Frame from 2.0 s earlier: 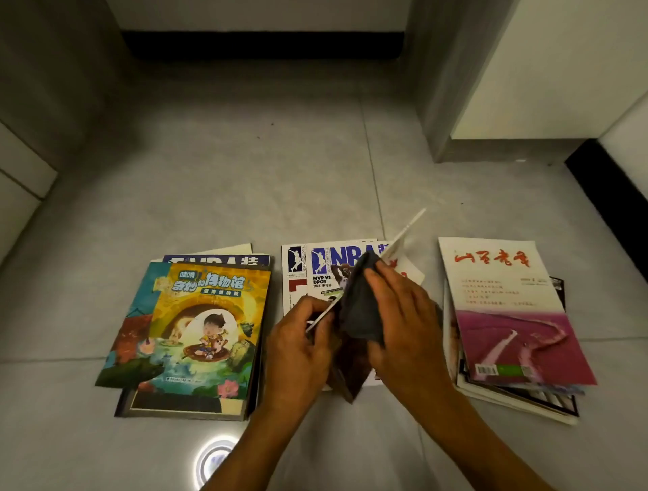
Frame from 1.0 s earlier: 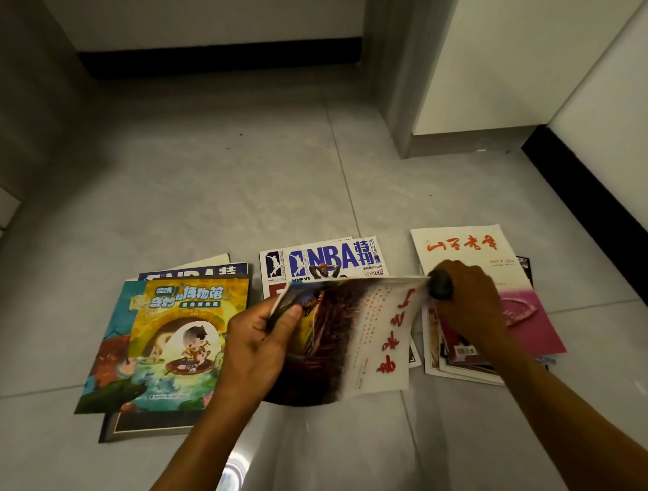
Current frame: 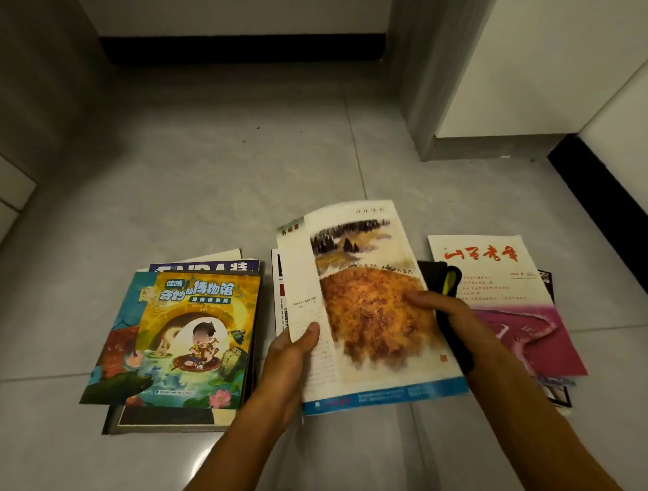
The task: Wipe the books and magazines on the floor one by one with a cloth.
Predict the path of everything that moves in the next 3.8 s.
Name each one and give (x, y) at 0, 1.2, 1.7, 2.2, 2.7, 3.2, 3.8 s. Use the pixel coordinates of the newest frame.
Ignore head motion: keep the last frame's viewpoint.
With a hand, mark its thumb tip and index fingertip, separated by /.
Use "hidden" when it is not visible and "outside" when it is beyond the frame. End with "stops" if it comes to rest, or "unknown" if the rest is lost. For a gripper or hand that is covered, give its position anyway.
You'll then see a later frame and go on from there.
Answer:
dark gray cleaning cloth: (446, 299) (372, 288) (318, 287) (316, 304) (344, 354) (355, 388) (351, 277)
magazine with red title and brown landscape cover: (367, 306) (352, 342) (350, 342) (353, 342) (359, 342) (360, 337) (340, 326)
left hand: (321, 329)/(323, 324) (309, 349)/(297, 353) (309, 350)/(297, 355) (303, 342)/(302, 350) (297, 328)/(306, 342) (310, 347)/(302, 355) (318, 353)/(299, 345)
right hand: (396, 306)/(394, 298) (355, 301)/(369, 275) (307, 306)/(306, 273) (309, 323)/(301, 292) (343, 371)/(335, 337) (350, 417)/(337, 377) (339, 291)/(346, 261)

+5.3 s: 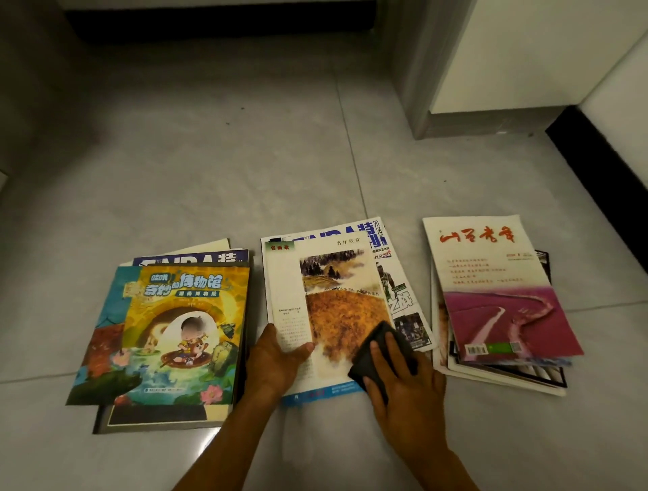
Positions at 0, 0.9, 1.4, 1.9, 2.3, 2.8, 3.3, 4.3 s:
dark gray cleaning cloth: (381, 359) (502, 382) (429, 401) (397, 397) (344, 310) (338, 373) (360, 298) (310, 284)
magazine with red title and brown landscape cover: (332, 314) (520, 276) (496, 289) stops
NBA magazine with white front and dark back: (393, 278) (393, 278) (362, 307) (331, 305) (311, 310) (316, 319) (311, 310) (303, 293)
left hand: (311, 344)/(289, 330) (331, 328)/(330, 329) (336, 348)/(299, 324) (306, 353)/(293, 340) (299, 351)/(287, 334) (293, 352)/(292, 338) (293, 346)/(287, 331) (292, 334)/(286, 325)
right hand: (365, 375)/(376, 348) (522, 338)/(509, 339) (414, 372)/(423, 364) (374, 393)/(401, 363) (341, 338)/(348, 301) (347, 390)/(334, 351) (354, 321)/(361, 287) (318, 292)/(309, 259)

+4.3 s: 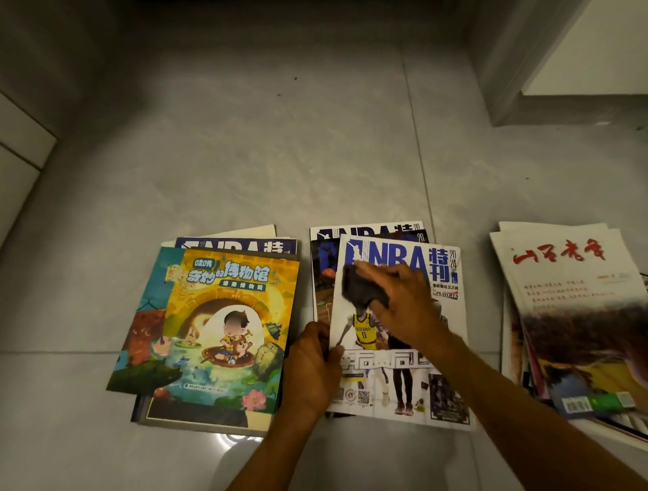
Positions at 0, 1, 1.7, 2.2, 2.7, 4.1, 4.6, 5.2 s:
dark gray cleaning cloth: (362, 286) (381, 263) (367, 255) (394, 297) (338, 305) (433, 255) (369, 275) (373, 406)
right hand: (370, 296)/(364, 258) (381, 280)/(374, 246) (367, 287)/(360, 252) (394, 322)/(390, 281) (344, 331)/(327, 293) (410, 271)/(428, 235) (360, 292)/(356, 253) (361, 436)/(347, 383)

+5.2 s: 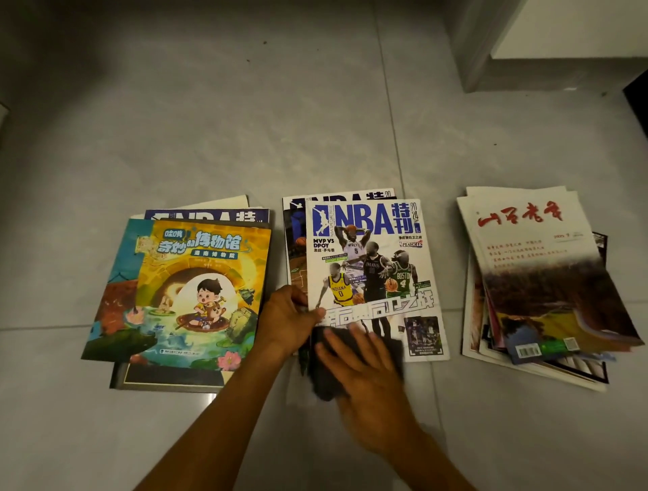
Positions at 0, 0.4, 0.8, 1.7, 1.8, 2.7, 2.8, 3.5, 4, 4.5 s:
dark gray cleaning cloth: (344, 361) (420, 350) (400, 215) (322, 232) (328, 257) (375, 275) (349, 297) (397, 287) (407, 281) (423, 283)
NBA magazine with white front and dark back: (372, 279) (370, 281) (371, 282) (370, 282) (374, 283) (387, 349) (393, 346) (382, 368) (362, 356) (359, 249)
left hand: (323, 310)/(307, 304) (323, 309)/(307, 304) (323, 309)/(310, 301) (323, 306)/(313, 299) (319, 297)/(313, 290) (337, 309)/(347, 302) (342, 307)/(354, 300) (345, 310)/(350, 306) (326, 298)/(335, 298) (399, 306)/(412, 274)
right hand: (333, 388)/(319, 342) (407, 369)/(398, 323) (394, 226)/(399, 192) (322, 255)/(293, 222) (324, 281)/(289, 245) (353, 293)/(348, 269) (340, 310)/(328, 284) (393, 289)/(386, 279) (402, 280)/(392, 264) (427, 228)/(379, 234)

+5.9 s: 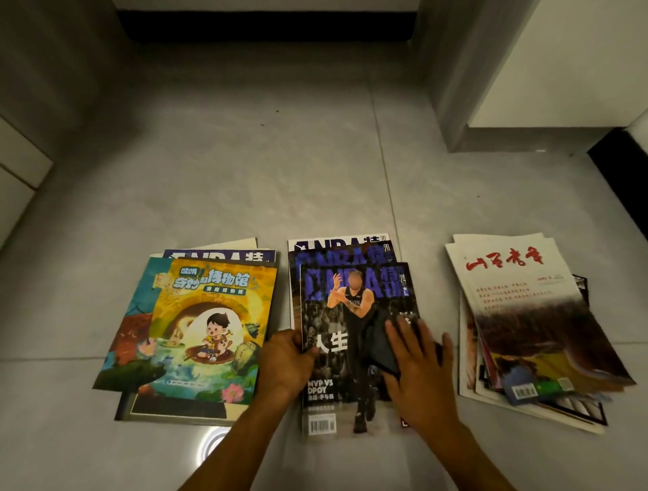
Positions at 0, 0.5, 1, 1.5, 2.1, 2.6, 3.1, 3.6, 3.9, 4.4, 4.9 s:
dark gray cleaning cloth: (390, 342) (346, 297) (345, 283) (372, 413) (430, 275) (463, 277) (499, 275) (463, 281) (459, 283) (445, 259) (456, 281)
NBA magazine with white front and dark back: (359, 347) (363, 344) (361, 343) (377, 390) (386, 375) (381, 364) (371, 347) (382, 349) (375, 324) (389, 288) (353, 312)
left hand: (319, 348)/(316, 347) (318, 351)/(319, 344) (317, 348)/(317, 343) (348, 424)/(352, 386) (352, 355)/(356, 360) (346, 342)/(354, 353) (326, 335)/(328, 336) (377, 344)/(382, 330) (347, 319)/(339, 303) (375, 318)/(382, 262) (329, 279)/(336, 270)
right hand: (367, 386)/(382, 329) (343, 323)/(349, 277) (331, 306)/(339, 266) (373, 443)/(360, 382) (428, 283)/(423, 246) (448, 288)/(440, 245) (489, 263)/(482, 237) (476, 255)/(465, 250) (437, 264)/(426, 254) (425, 281)/(409, 253) (456, 298)/(444, 251)

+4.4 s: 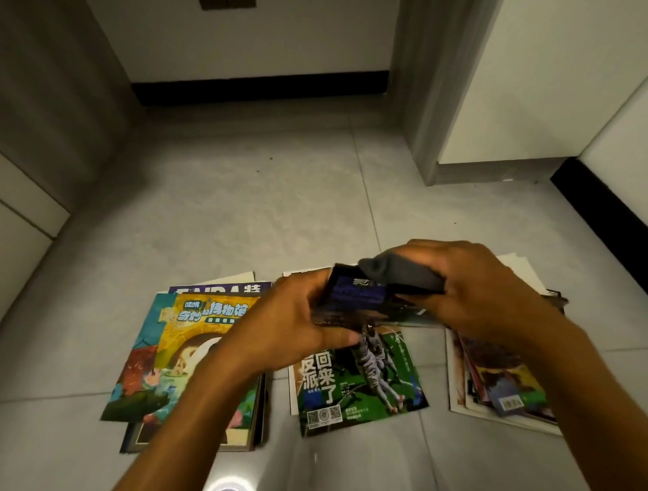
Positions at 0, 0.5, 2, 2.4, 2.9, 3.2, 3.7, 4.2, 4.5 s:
dark gray cleaning cloth: (403, 273) (422, 294) (400, 272) (430, 270) (442, 369) (519, 352) (546, 411) (406, 336) (359, 373)
NBA magazine with white front and dark back: (362, 302) (333, 323) (342, 321) (337, 312) (356, 336) (436, 292) (496, 325) (495, 319) (495, 319)
left hand: (353, 328)/(356, 280) (312, 297)/(317, 289) (328, 312)/(318, 329) (303, 300)/(305, 307) (331, 407)/(365, 355) (352, 357)/(363, 314) (336, 384)/(350, 357) (330, 384)/(308, 345) (327, 388)/(313, 346)
right hand: (390, 293)/(374, 270) (423, 309)/(409, 269) (397, 290)/(381, 239) (438, 294)/(438, 256) (408, 326)/(394, 320) (496, 307)/(484, 290) (541, 379)/(567, 387) (388, 348)/(403, 320) (336, 404)/(352, 377)

